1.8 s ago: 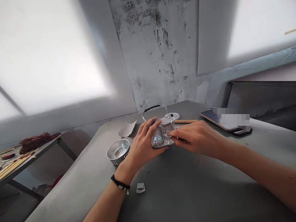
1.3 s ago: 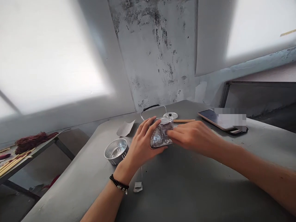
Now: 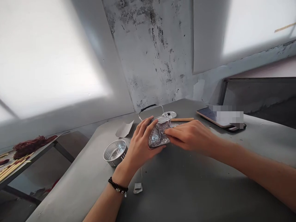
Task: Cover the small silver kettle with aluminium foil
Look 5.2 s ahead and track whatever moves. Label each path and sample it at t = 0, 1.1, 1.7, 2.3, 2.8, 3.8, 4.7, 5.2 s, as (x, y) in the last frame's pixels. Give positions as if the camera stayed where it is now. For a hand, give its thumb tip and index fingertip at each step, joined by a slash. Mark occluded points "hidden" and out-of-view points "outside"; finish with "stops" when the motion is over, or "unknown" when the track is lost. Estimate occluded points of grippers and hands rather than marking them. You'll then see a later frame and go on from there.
small silver kettle with foil: (158, 133) (159, 132) (156, 132) (157, 134) (162, 137) (161, 138) (160, 137) (155, 134)
left hand: (163, 145)/(159, 121) (164, 145)/(159, 121) (163, 146)/(155, 120) (164, 148)/(158, 122) (166, 149)/(163, 125) (165, 148)/(164, 125) (164, 152)/(162, 126) (163, 151)/(154, 120)

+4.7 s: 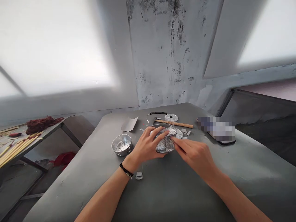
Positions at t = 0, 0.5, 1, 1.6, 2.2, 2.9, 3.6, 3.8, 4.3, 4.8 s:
left hand: (165, 152)/(168, 132) (165, 153)/(162, 126) (162, 152)/(161, 126) (167, 157)/(164, 127) (165, 154)/(162, 129) (166, 156)/(168, 133) (166, 156)/(166, 132) stops
right hand: (175, 146)/(170, 145) (171, 145)/(167, 146) (172, 145)/(166, 144) (179, 150)/(172, 148) (182, 144)/(177, 143) (177, 151)/(172, 151) (176, 151)/(170, 151) (177, 150)/(172, 150) (173, 153)/(167, 153) unknown

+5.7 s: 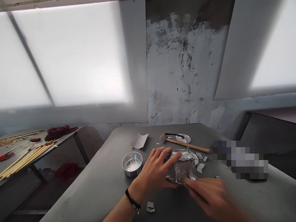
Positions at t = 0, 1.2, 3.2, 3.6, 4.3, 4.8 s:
small silver kettle with foil: (179, 168) (174, 159) stops
left hand: (180, 186)/(181, 154) (177, 177)/(173, 147) (171, 176)/(176, 149) (169, 173)/(175, 148) stops

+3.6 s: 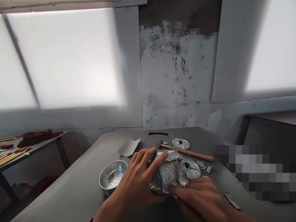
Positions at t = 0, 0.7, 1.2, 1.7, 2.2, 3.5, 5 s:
left hand: (161, 190)/(167, 154) (160, 190)/(167, 153) (161, 188)/(168, 152) (159, 188)/(168, 153) (157, 185)/(167, 152) (169, 186)/(170, 151) (169, 188)/(170, 152)
right hand: (184, 192)/(173, 191) (183, 189)/(174, 189) (182, 189)/(174, 189) (181, 190)/(173, 192) (180, 192)/(172, 193) (182, 183)/(176, 181) (182, 180)/(173, 175)

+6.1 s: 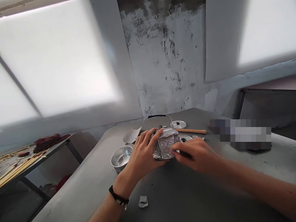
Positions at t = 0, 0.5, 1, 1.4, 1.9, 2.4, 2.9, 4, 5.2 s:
right hand: (174, 151)/(171, 153) (174, 154)/(175, 158) (173, 151)/(172, 153) (174, 154)/(172, 156) (174, 151)/(173, 153) (174, 150)/(169, 149) (174, 152)/(172, 153) (176, 151)/(175, 153) (177, 150)/(175, 151)

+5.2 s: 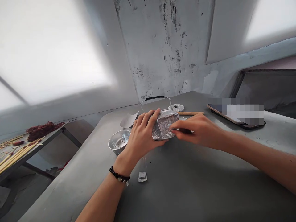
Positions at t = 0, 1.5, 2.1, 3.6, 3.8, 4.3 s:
right hand: (174, 131)/(172, 132) (172, 131)/(168, 132) (172, 131)/(168, 133) (172, 133)/(172, 138) (172, 135)/(176, 141) (174, 126)/(168, 124)

